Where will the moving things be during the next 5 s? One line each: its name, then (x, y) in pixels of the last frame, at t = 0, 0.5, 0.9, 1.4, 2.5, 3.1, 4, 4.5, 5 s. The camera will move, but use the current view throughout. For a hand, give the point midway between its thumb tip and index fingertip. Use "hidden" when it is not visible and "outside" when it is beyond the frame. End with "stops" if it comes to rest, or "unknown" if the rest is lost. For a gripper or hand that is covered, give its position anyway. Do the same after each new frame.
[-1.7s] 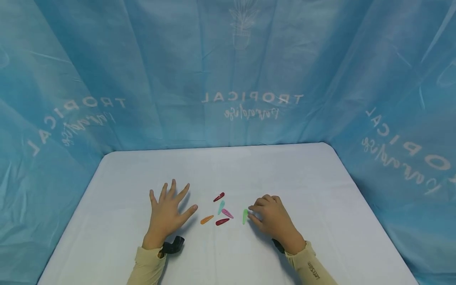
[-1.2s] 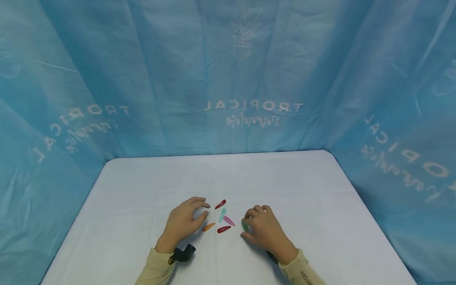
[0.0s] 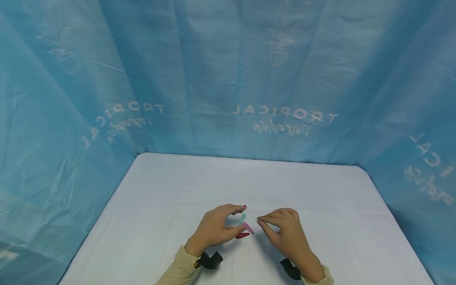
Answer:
green snap hair clip: (259, 219) (252, 218) (253, 219) (256, 220) (257, 218) (259, 217) (256, 215) (258, 213) (268, 214)
left hand: (247, 218) (251, 220) (252, 218) (252, 221) (252, 217) (253, 216) (250, 214) (249, 215) (236, 218)
right hand: (260, 222) (258, 218) (259, 218) (259, 219) (262, 220) (263, 219) (260, 217) (263, 217) (273, 217)

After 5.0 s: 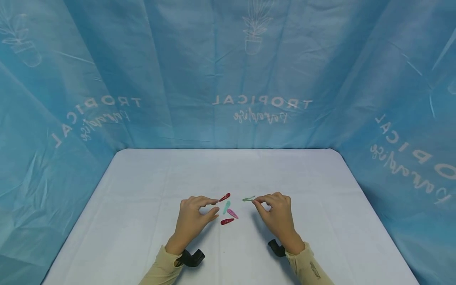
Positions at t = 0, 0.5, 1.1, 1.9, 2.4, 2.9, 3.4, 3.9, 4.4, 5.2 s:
green snap hair clip: (249, 199) (250, 201) (251, 204) (252, 206) stops
orange snap hair clip: hidden (214, 217) (214, 217) (214, 216) (223, 213) (235, 208) (235, 204) stops
left hand: (220, 206) (217, 211) (217, 215) (216, 216) (226, 207) (235, 212) (231, 205) stops
right hand: (255, 202) (256, 203) (257, 206) (258, 210) (251, 206) (238, 210) (241, 209) (243, 206) stops

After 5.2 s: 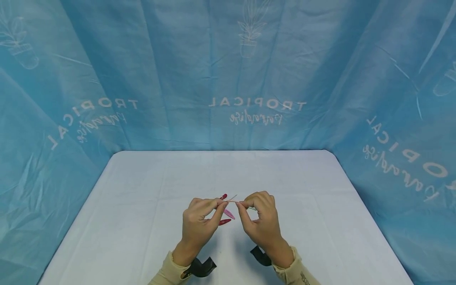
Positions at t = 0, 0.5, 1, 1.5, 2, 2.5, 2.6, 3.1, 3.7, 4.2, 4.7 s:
orange snap hair clip: (232, 201) (230, 199) (226, 199) (228, 209) (233, 208) (234, 210) (235, 209) (249, 208) (249, 210) (249, 209) hidden
red snap hair clip: (224, 222) (224, 222) (224, 222) (224, 222) (224, 222) (224, 222) (224, 222) (224, 222) (223, 221) (224, 220) (230, 210)
left hand: (227, 202) (224, 203) (223, 204) (224, 213) (229, 213) (230, 214) (230, 214) (223, 222) (223, 223) (224, 222) (229, 214)
right hand: (240, 205) (237, 204) (239, 203) (237, 211) (239, 209) (240, 212) (241, 211) (255, 211) (255, 214) (254, 213) (237, 210)

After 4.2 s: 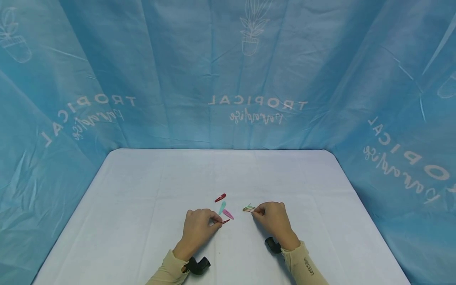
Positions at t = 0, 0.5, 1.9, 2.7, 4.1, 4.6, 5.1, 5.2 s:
red snap hair clip: (224, 222) (230, 211) (234, 204) stops
left hand: (223, 223) (229, 215) (230, 204) (228, 206) stops
right hand: (254, 213) (237, 211) (240, 204) (241, 207) stops

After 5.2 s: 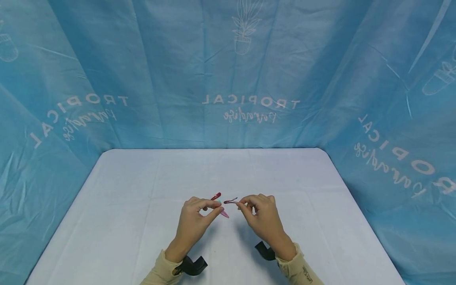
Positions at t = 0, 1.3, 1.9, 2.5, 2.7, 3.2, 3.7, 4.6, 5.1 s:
red snap hair clip: (231, 202) (241, 210) (242, 210) (232, 219) stops
pink snap hair clip: (224, 214) (224, 214) (224, 212) (226, 212) (227, 210) (226, 203) (227, 202) stops
right hand: (238, 206) (247, 213) (248, 215) (233, 216) (231, 214) (233, 207) (234, 204) stops

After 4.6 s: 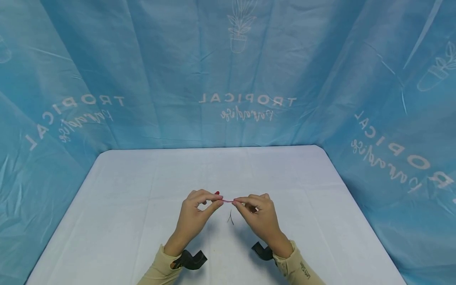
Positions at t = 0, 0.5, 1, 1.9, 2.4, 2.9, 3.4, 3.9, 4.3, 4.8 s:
pink snap hair clip: (228, 201) (227, 201) (228, 202) (230, 206) (227, 200) (226, 200) (241, 206) (242, 209) stops
left hand: (224, 201) (221, 202) (223, 201) (224, 203) (222, 199) (221, 200) (210, 206) (217, 200) (218, 200) (221, 203)
right hand: (234, 203) (234, 204) (236, 206) (237, 211) (235, 206) (233, 206) (247, 212) (247, 214) (248, 214) (250, 217)

